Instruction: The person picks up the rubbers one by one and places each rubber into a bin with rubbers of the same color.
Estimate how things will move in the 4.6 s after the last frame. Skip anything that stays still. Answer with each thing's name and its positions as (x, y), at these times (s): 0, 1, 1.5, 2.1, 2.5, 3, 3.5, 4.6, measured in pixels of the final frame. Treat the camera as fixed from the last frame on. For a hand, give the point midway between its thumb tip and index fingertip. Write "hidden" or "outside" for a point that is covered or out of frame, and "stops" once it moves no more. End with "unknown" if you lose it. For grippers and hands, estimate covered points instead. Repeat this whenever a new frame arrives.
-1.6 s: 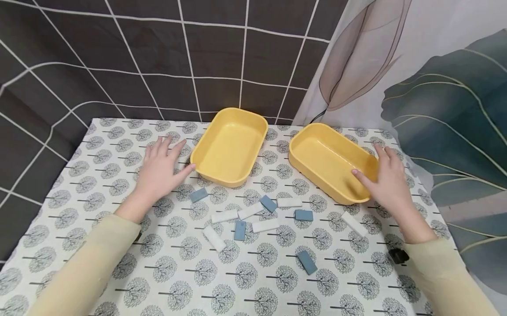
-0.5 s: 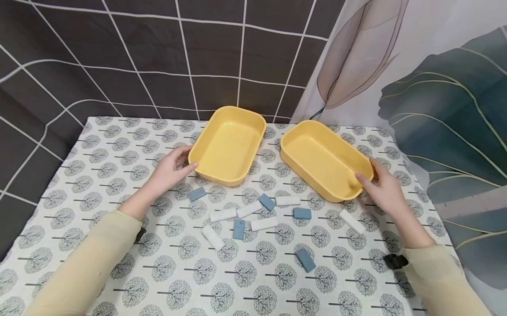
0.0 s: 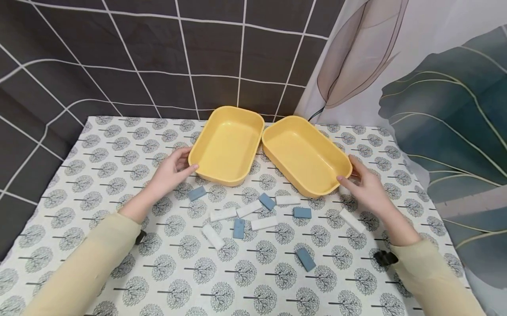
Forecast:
yellow plastic bin: (306, 156) (296, 152) (290, 149) (290, 149) (291, 149) (292, 152) (292, 151) (295, 156)
left hand: (196, 157) (197, 161) (197, 162) (205, 168) (207, 168) (205, 169) (201, 176) (206, 175)
right hand: (349, 166) (330, 171) (317, 170) (317, 172) (320, 168) (323, 170) (325, 170) (329, 175)

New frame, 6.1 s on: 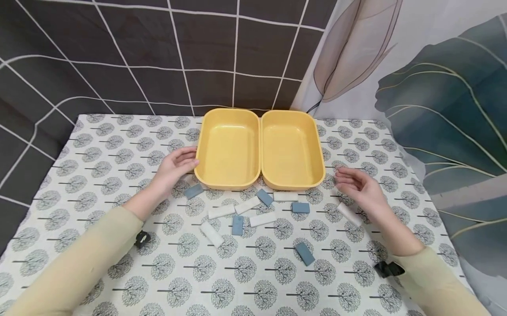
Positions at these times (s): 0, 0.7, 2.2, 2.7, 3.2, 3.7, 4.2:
white rectangular eraser: (350, 214) (350, 214) (347, 210) (335, 183) (305, 168) (277, 160) (253, 158)
right hand: (343, 178) (350, 203) (348, 207) (336, 180) (304, 165) (275, 157) (251, 154)

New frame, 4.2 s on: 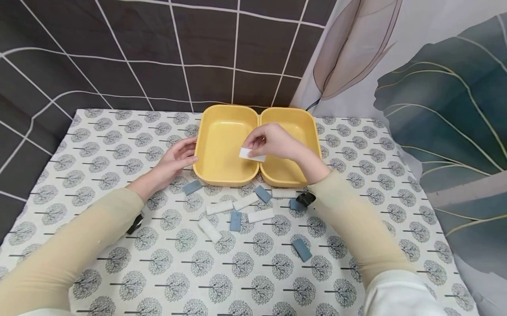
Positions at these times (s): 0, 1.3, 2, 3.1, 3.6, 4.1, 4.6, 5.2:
white rectangular eraser: (252, 154) (227, 170) stops
right hand: (250, 151) (223, 167) (223, 169) (222, 157) (230, 155) (245, 161) (270, 173) (298, 192)

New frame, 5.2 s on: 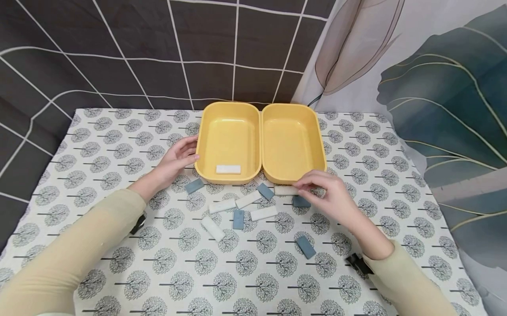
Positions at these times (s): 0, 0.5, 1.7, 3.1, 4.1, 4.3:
right hand: (301, 190) (309, 199) (306, 193) (304, 195) stops

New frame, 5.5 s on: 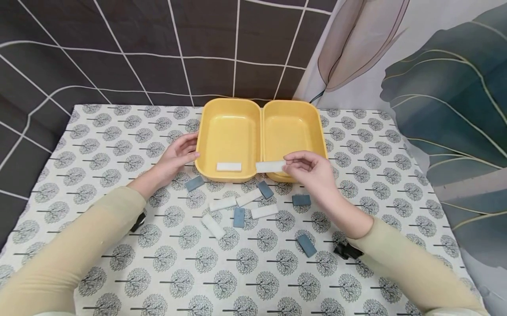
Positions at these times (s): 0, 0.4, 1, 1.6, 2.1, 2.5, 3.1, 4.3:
white rectangular eraser: (270, 167) (253, 155) (236, 147) (226, 149) (226, 152) (228, 153) stops
right hand: (288, 164) (270, 151) (249, 143) (239, 144) (237, 147) (239, 149) (240, 150) (233, 154)

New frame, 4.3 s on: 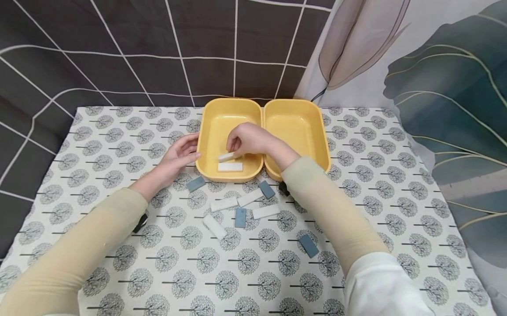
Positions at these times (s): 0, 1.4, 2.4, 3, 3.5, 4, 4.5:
right hand: (234, 154) (236, 151) (232, 144) (237, 152) (249, 179) (260, 199) (263, 208)

